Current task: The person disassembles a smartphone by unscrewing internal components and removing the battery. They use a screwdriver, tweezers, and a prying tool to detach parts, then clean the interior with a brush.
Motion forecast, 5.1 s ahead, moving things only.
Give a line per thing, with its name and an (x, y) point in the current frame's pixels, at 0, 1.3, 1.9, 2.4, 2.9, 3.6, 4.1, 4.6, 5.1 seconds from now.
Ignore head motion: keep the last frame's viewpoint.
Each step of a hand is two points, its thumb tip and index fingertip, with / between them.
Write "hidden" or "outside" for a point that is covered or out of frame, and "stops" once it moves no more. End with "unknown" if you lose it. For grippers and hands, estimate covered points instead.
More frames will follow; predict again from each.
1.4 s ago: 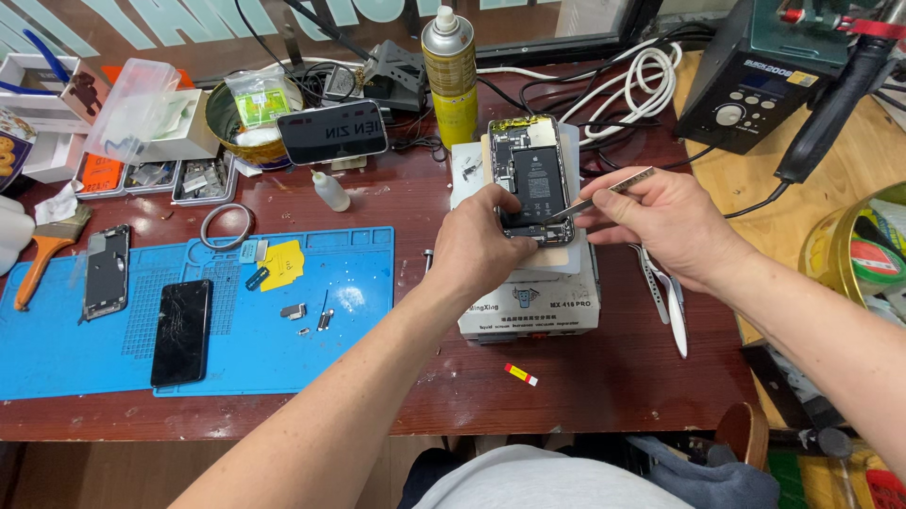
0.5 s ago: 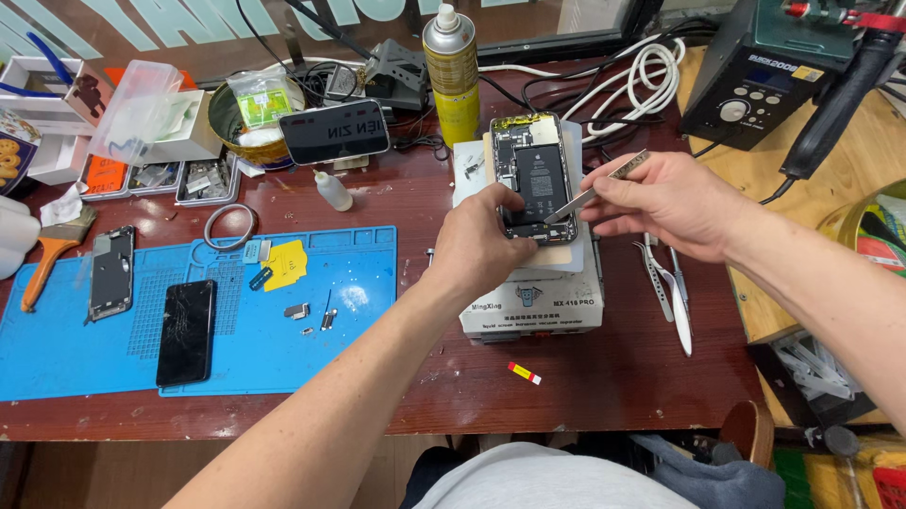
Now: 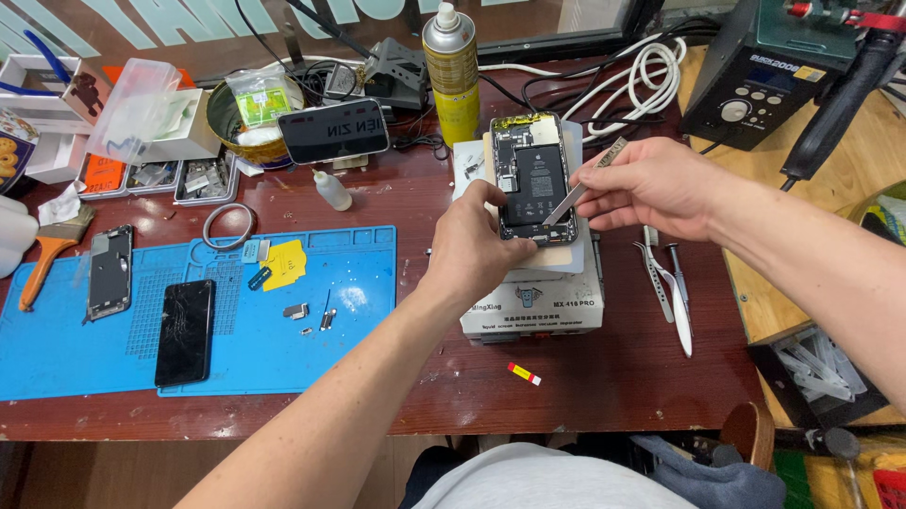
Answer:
flat metal prying tool: (585, 182) (579, 183) (568, 179) (562, 176) (564, 176) (566, 177) (630, 131) (661, 144) (655, 127)
small translucent squeeze bottle: (333, 192) (333, 192) (333, 192) (333, 192) (333, 192) (333, 192) (333, 192) (325, 188) (446, 133)
left hand: (529, 249)/(503, 208) (529, 251)/(499, 193) (527, 254)/(487, 187) (520, 254)/(489, 186) (521, 253)/(493, 185) (522, 253)/(491, 184) (523, 243)/(492, 174) (339, 198)/(288, 179) (445, 135)/(439, 139)
right hand: (586, 173)/(577, 186) (576, 175)/(579, 190) (565, 173)/(567, 183) (560, 171)/(557, 178) (558, 171)/(560, 185) (563, 172)/(562, 179) (621, 116)/(610, 127) (668, 123)/(649, 140) (616, 146)/(604, 134)

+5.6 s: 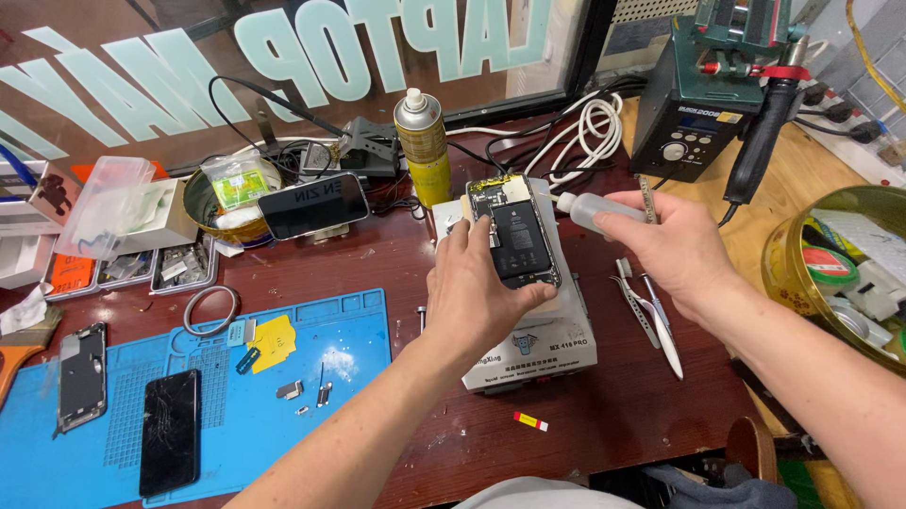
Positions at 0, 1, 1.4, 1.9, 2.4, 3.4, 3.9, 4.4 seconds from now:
flat metal prying tool: (648, 202) (629, 200) (613, 191) (586, 175) (638, 213) (645, 241) (620, 226) (643, 257)
small translucent squeeze bottle: (597, 213) (589, 217) (586, 213) (580, 207) (595, 238) (603, 266) (597, 262) (600, 285)
left hand: (551, 297)/(480, 218) (537, 296)/(472, 232) (538, 297)/(473, 233) (537, 297)/(475, 237) (537, 297)/(473, 232) stops
right hand: (599, 219)/(599, 202) (585, 219)/(589, 216) (583, 222)/(592, 201) (577, 221)/(584, 194) (592, 241)/(599, 232) (602, 269)/(610, 255) (592, 271)/(607, 243) (602, 292)/(604, 277)

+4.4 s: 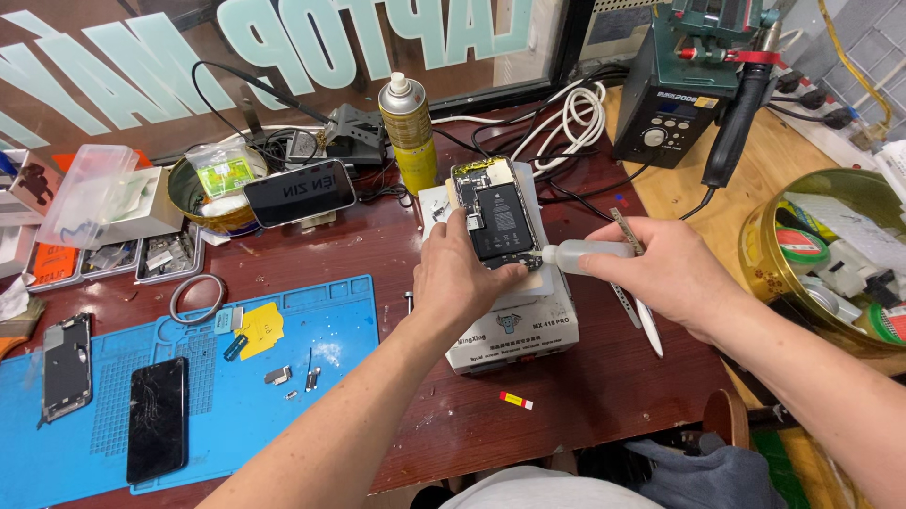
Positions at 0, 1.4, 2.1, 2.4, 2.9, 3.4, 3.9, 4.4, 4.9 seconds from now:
flat metal prying tool: (627, 232) (603, 225) (557, 206) (507, 173) (576, 178) (544, 198) (560, 198) (541, 236) (573, 254)
small translucent squeeze bottle: (585, 256) (567, 252) (504, 217) (394, 210) (271, 250) stops
left hand: (523, 274)/(455, 211) (526, 276)/(455, 211) (478, 217)/(474, 219) (385, 209)/(385, 206) (277, 248)/(258, 243) (288, 259)/(275, 259) (501, 232)/(510, 243) (513, 218)/(516, 221) (501, 258)/(457, 192)
right hand: (588, 266)/(590, 253) (565, 260)/(572, 248) (526, 221)/(504, 211) (490, 180)/(479, 203) (588, 157)/(566, 179) (567, 196)/(553, 193) (584, 187)/(554, 183) (573, 234)/(553, 236) (575, 269)/(567, 254)

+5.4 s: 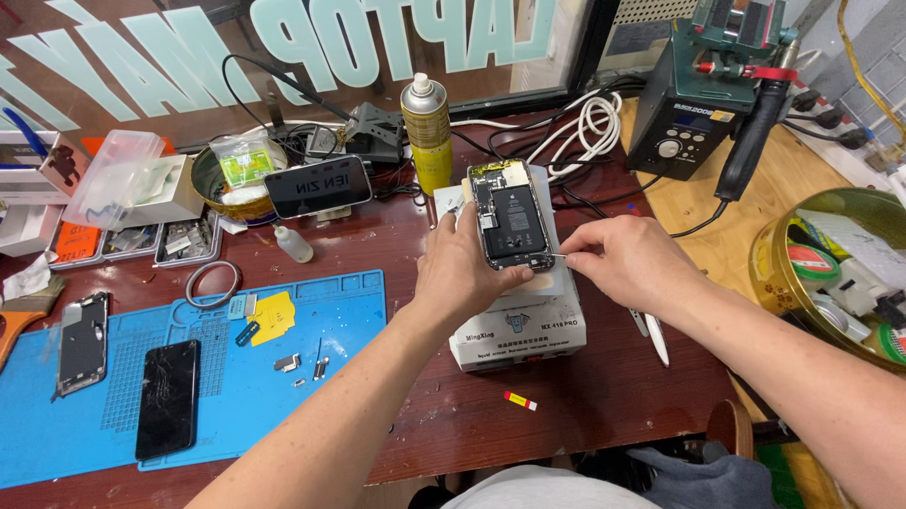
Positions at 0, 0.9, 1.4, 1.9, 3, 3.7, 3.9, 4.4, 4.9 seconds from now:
flat metal prying tool: (569, 253) (550, 254) (551, 257) (548, 265) stops
right hand: (571, 260)/(569, 252) (557, 267)/(564, 266) (555, 268)/(562, 269) (553, 277)/(554, 286) (553, 280)/(549, 298) (559, 279)/(550, 297) (559, 280)/(549, 294) (558, 274)/(562, 292) (560, 276)/(556, 291)

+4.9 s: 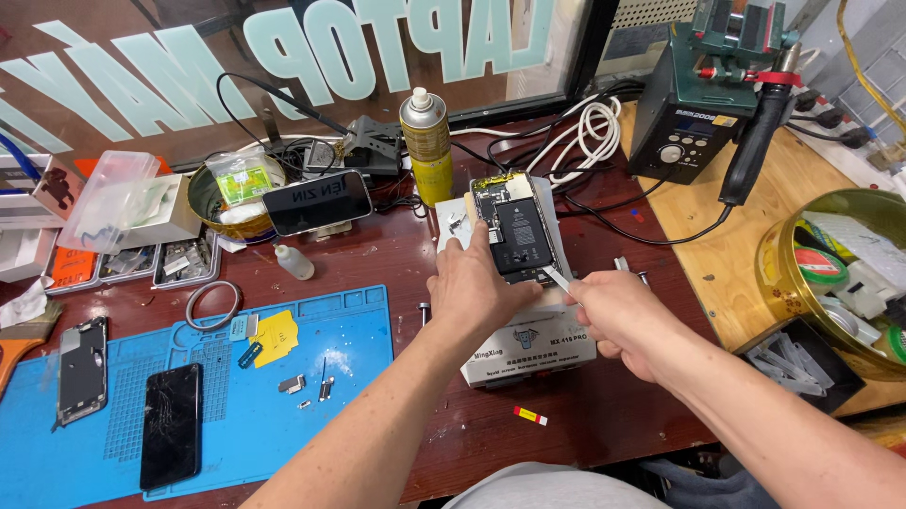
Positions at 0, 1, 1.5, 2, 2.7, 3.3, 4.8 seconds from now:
flat metal prying tool: (559, 280) (557, 282) (553, 279) (556, 279) (564, 253) hidden (590, 217)
right hand: (569, 291)/(565, 307) (571, 283)/(566, 299) (566, 288)/(562, 306) (568, 282)/(565, 305) (584, 253)/(579, 254) (566, 247)/(569, 248) (584, 202)/(573, 223)

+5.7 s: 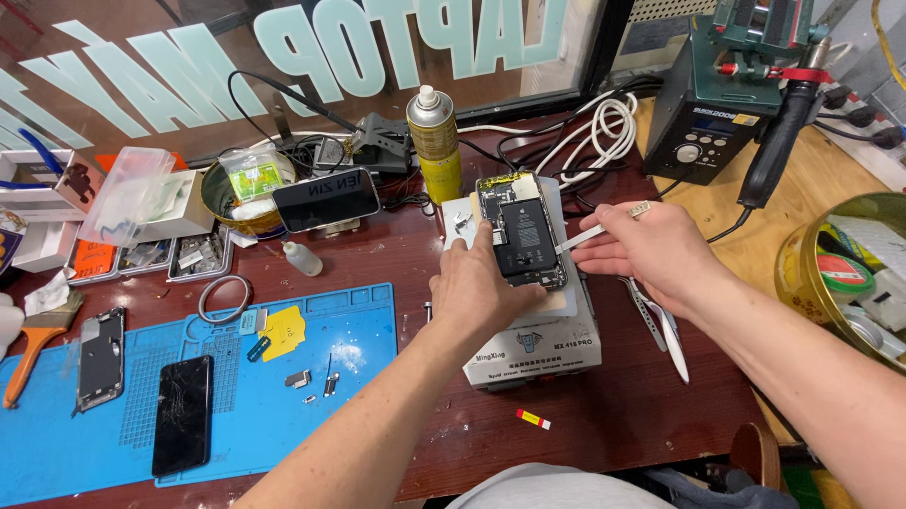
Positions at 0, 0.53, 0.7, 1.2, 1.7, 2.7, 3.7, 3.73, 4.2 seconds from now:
flat metal prying tool: (597, 229) (598, 241) (599, 242) (594, 247) (598, 243) (594, 210) (585, 205) (588, 205) (588, 216)
right hand: (608, 212)/(590, 231) (618, 220)/(596, 235) (617, 219)/(594, 235) (618, 228)/(594, 239) (618, 222)/(592, 238) (588, 205)/(578, 206) (579, 197)/(574, 206) (582, 197)/(576, 206) (603, 204)/(584, 211)

